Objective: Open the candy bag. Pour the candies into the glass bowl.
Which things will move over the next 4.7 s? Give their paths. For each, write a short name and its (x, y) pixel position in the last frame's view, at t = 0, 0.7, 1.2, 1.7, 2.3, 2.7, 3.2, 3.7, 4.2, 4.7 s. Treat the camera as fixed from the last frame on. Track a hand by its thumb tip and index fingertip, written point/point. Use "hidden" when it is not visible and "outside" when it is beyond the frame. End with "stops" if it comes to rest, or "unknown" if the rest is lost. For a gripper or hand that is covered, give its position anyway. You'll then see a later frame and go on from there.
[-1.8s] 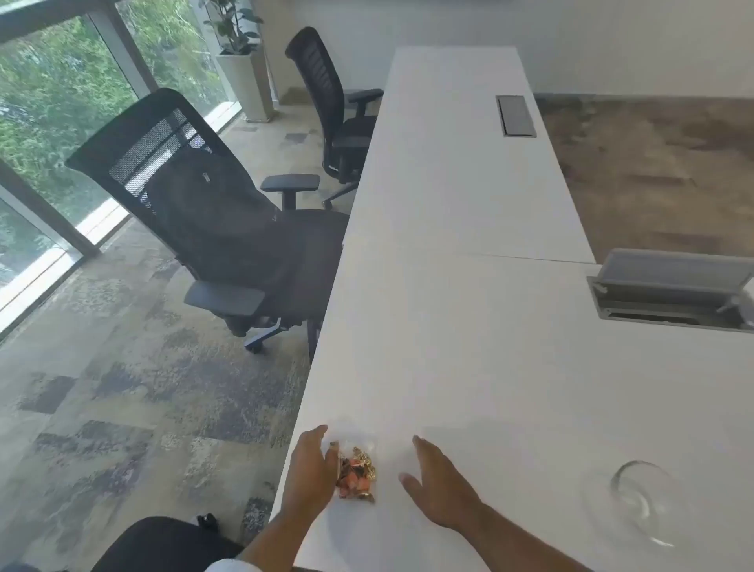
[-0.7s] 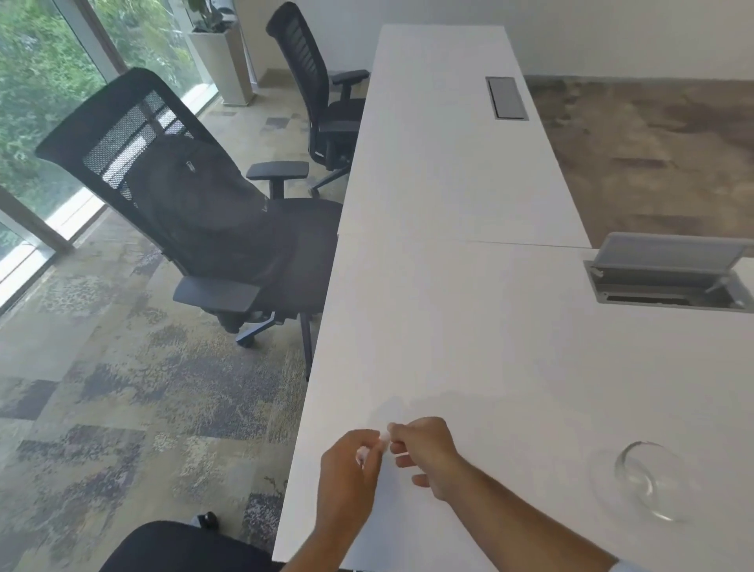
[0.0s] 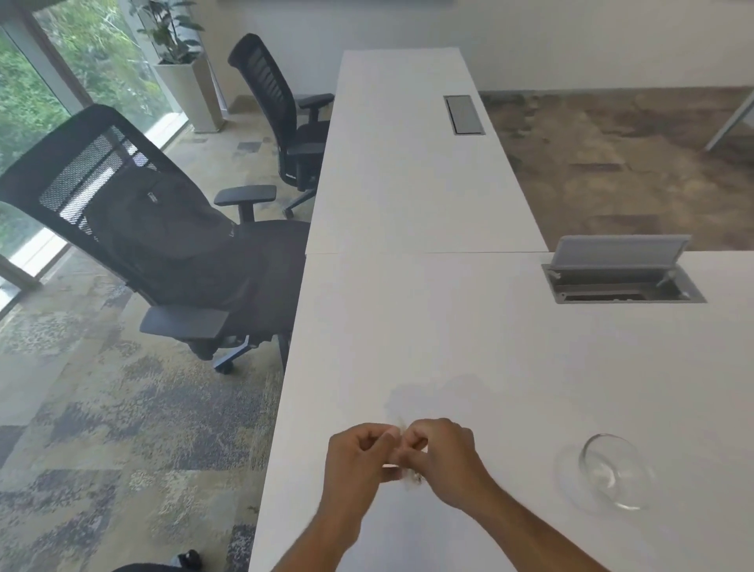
clear plastic candy bag: (405, 454) (430, 444) (435, 437) (429, 438) (434, 445) (449, 436) (521, 444) (578, 475) (609, 485) (617, 487)
bunch of orange wrapped candies: (411, 474) (422, 446) (429, 426) (423, 433) (426, 454) (443, 442) (502, 453) (557, 478) (586, 485) (605, 478)
left hand: (391, 433)/(404, 439) (410, 435)/(421, 450) (420, 431)/(421, 450) (415, 442)/(432, 466) (412, 441)/(429, 455) (422, 412)/(446, 456) (497, 433)/(513, 449) (554, 463)/(576, 469) (589, 486)/(618, 491) (595, 490)/(593, 472)
right hand: (393, 451)/(408, 462) (434, 427)/(438, 444) (439, 420)/(450, 444) (434, 439)/(459, 461) (443, 453)/(455, 431) (441, 464)/(445, 448) (506, 476)/(513, 453) (577, 486)/(569, 475) (609, 502)/(600, 490) (624, 499)/(613, 492)

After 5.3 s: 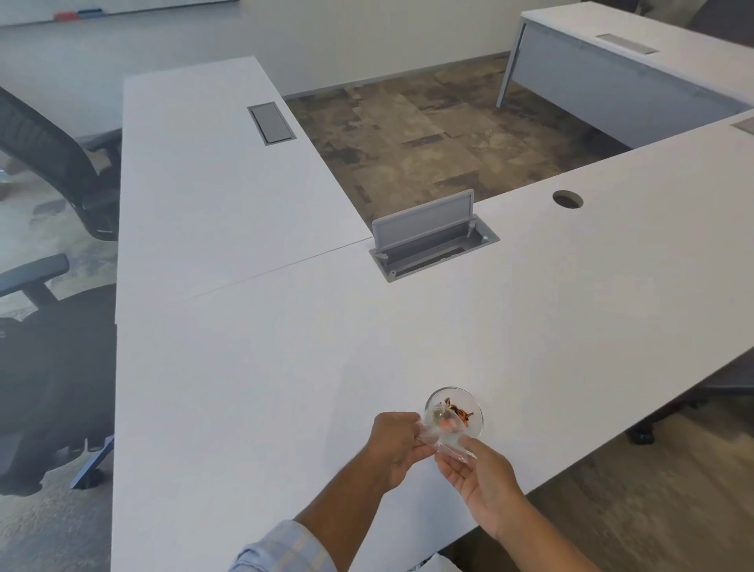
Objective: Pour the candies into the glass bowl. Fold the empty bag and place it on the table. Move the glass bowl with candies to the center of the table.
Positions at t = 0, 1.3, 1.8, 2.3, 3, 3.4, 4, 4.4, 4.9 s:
clear plastic candy bag: (443, 434) (281, 473) (212, 518) outside (196, 559) stops
left hand: (420, 441)/(427, 430) (245, 443)/(261, 461) (165, 499)/(183, 507) (139, 559)/(155, 557) outside/(197, 540) outside/(201, 522) (281, 497)/(271, 469) (385, 422)/(380, 415) (423, 428)/(440, 417)
right hand: (456, 438)/(449, 436) (307, 417)/(308, 446) (298, 459)/(304, 459) (335, 509)/(338, 466) (337, 512)/(337, 465) (336, 512)/(337, 468) (386, 448)/(395, 413) (463, 417)/(478, 395) (482, 419)/(474, 417)

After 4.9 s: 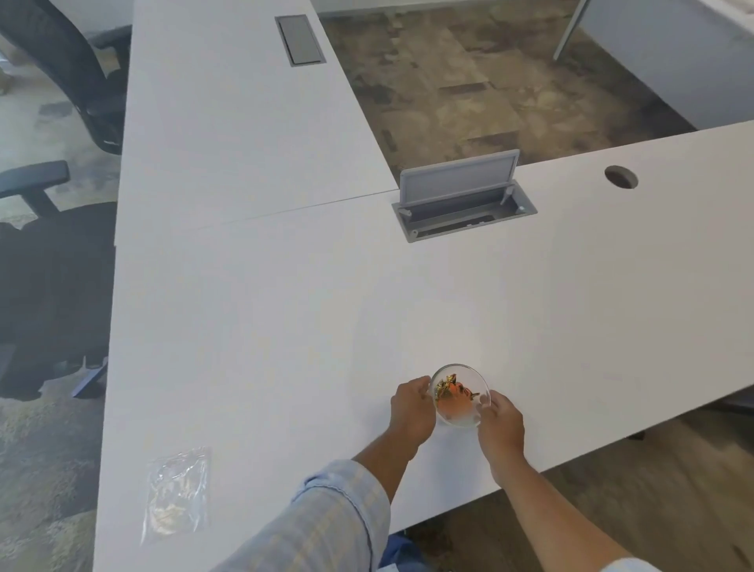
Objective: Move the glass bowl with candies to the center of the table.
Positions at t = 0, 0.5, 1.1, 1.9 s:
bunch of orange wrapped candies: (454, 397) (412, 376) (295, 362) (268, 345)
small glass bowl: (458, 395) (416, 372) (298, 355) (270, 341)
left hand: (425, 402)/(444, 394) (387, 389)/(410, 373) (269, 383)/(289, 366) (242, 363)/(256, 339)
right hand: (488, 402)/(479, 398) (442, 379)/(432, 372) (327, 367)/(311, 365) (293, 348)/(286, 339)

